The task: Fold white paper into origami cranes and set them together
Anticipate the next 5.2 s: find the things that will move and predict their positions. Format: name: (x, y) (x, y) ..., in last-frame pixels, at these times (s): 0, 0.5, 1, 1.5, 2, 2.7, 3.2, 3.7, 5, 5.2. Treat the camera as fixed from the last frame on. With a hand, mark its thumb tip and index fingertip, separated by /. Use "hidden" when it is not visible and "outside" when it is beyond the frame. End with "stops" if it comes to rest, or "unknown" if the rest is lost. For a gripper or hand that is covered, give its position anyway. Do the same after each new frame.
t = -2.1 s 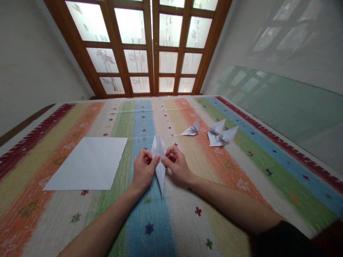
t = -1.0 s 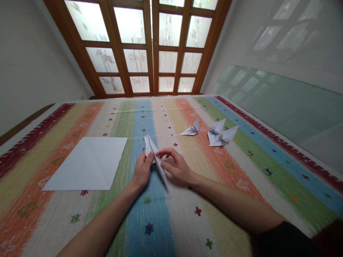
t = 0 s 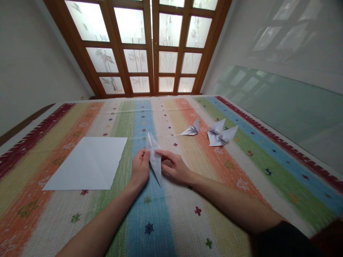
white origami crane: (154, 157) (157, 161) (160, 157) (158, 150) (159, 146) (159, 149) (159, 149) (157, 152) (153, 164) (153, 162)
left hand: (152, 150)/(152, 157) (152, 153)/(154, 148) (156, 165)/(157, 156) (162, 158)/(158, 159) (161, 154)/(157, 159) (161, 156)/(156, 160) (159, 155)/(154, 160) (163, 159)/(152, 146) (148, 148)/(150, 161) (138, 148)/(147, 150)
right hand: (162, 166)/(153, 153) (159, 164)/(156, 162) (162, 160)/(159, 158) (161, 159)/(162, 159) (161, 155)/(165, 159) (162, 157)/(164, 154) (161, 157)/(166, 157) (160, 164)/(166, 151) (156, 168)/(158, 167) (157, 166)/(159, 165)

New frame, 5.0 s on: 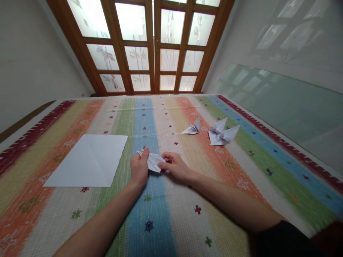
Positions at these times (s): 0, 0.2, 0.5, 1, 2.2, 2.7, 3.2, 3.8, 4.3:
white origami crane: (154, 162) (154, 160) (156, 150) (153, 151) (161, 160) (162, 161) (161, 159) stops
left hand: (149, 146)/(150, 159) (139, 146)/(148, 148) (162, 155)/(144, 138) (158, 154)/(156, 150) (171, 169)/(167, 161) (173, 171)/(168, 161) (173, 169)/(164, 163) (174, 170)/(162, 163) (172, 167)/(162, 162)
right hand: (157, 166)/(159, 165) (157, 164)/(159, 163) (162, 156)/(164, 152) (161, 158)/(162, 155) (165, 158)/(159, 144) (168, 155)/(162, 144) (170, 155)/(166, 152) (169, 157)/(166, 162) (171, 156)/(166, 159)

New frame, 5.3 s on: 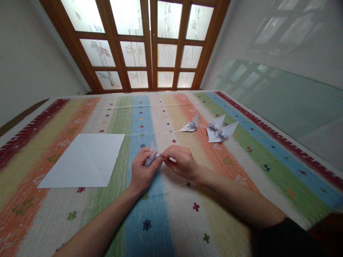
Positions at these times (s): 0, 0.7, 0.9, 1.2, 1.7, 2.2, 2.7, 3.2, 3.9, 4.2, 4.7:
white origami crane: (153, 156) (160, 161) (161, 164) (162, 160) (165, 154) (165, 151) (159, 159) (161, 161) (162, 154) (156, 151) (157, 158)
left hand: (161, 158)/(161, 159) (163, 157)/(164, 162) (165, 159)/(158, 161) (166, 161)/(150, 157) (166, 167)/(155, 165) (162, 157)/(158, 156) (157, 152)/(151, 153) (159, 155)/(154, 156) (165, 162)/(159, 160) (158, 155)/(155, 155) (160, 158)/(153, 162)
right hand: (164, 157)/(165, 163) (161, 154)/(158, 152) (160, 157)/(161, 155) (163, 150)/(166, 152) (173, 140)/(176, 142) (170, 141)/(175, 142) (162, 152)/(162, 146) (165, 151)/(165, 142) (165, 146)/(169, 143) (156, 165)/(160, 157) (160, 158)/(162, 159)

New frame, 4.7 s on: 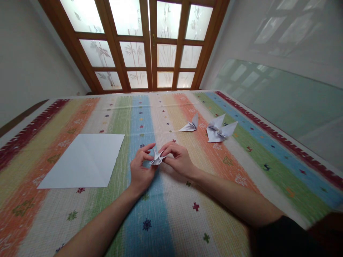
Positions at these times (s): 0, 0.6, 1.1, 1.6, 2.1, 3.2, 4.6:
white origami crane: (156, 158) (157, 148) (156, 149) (156, 151) (161, 156) (160, 158) (156, 165)
left hand: (159, 158)/(153, 162) (159, 154)/(150, 149) (158, 156)/(149, 146) (157, 155)/(153, 150) (161, 159)/(157, 155) (163, 159)/(156, 152) (159, 155)/(157, 161)
right hand: (159, 158)/(162, 159) (160, 152)/(165, 145) (161, 152)/(164, 148) (165, 153)/(161, 154) (165, 152)/(160, 142) (166, 150)/(165, 149) (159, 155)/(160, 157)

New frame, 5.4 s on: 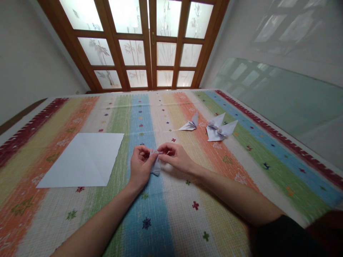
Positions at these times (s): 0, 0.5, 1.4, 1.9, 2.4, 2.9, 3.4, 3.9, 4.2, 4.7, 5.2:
white origami crane: (155, 163) (157, 156) (159, 155) (158, 142) (158, 139) (157, 138) (172, 133) (196, 131) stops
left hand: (158, 153)/(149, 152) (157, 154)/(153, 164) (158, 155)/(159, 160) (139, 145)/(140, 149) (137, 144)/(137, 147) (135, 142)/(134, 146) (138, 144)/(138, 147) (141, 145)/(141, 149) (145, 144)/(143, 144) (109, 174)/(108, 157) (96, 165)/(105, 158)
right hand: (158, 156)/(157, 154) (162, 151)/(161, 154) (161, 152)/(164, 159) (177, 136)/(178, 140) (179, 134)/(179, 137) (178, 135)/(180, 138) (191, 125)/(193, 130) (207, 132)/(208, 131) (204, 135)/(202, 136) (181, 159)/(181, 159) (178, 167)/(176, 169)

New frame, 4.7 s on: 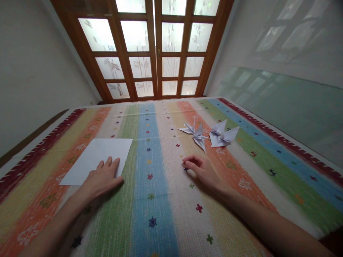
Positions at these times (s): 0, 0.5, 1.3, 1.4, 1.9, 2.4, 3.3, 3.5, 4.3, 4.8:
square white paper sheet: (100, 160) (100, 158) (166, 162) (167, 167) (167, 170) (163, 165) (162, 163) (162, 164) (169, 147) (164, 153)
left hand: (119, 176)/(118, 160) (108, 167)/(115, 161) (162, 185)/(170, 179) (157, 186)/(166, 181) (150, 183)/(158, 177) (143, 177)/(144, 185) (167, 173)/(165, 160) (167, 173)/(165, 160) (150, 156)/(135, 136) (148, 152)/(132, 138)
right hand: (185, 163)/(185, 163) (182, 170)/(180, 172) (187, 175)/(180, 175) (188, 178)/(184, 181) (192, 180)/(187, 182) (187, 168)/(185, 174) (183, 167)/(177, 157) (184, 167)/(177, 160) (195, 138)/(193, 137) (187, 149)/(189, 135)

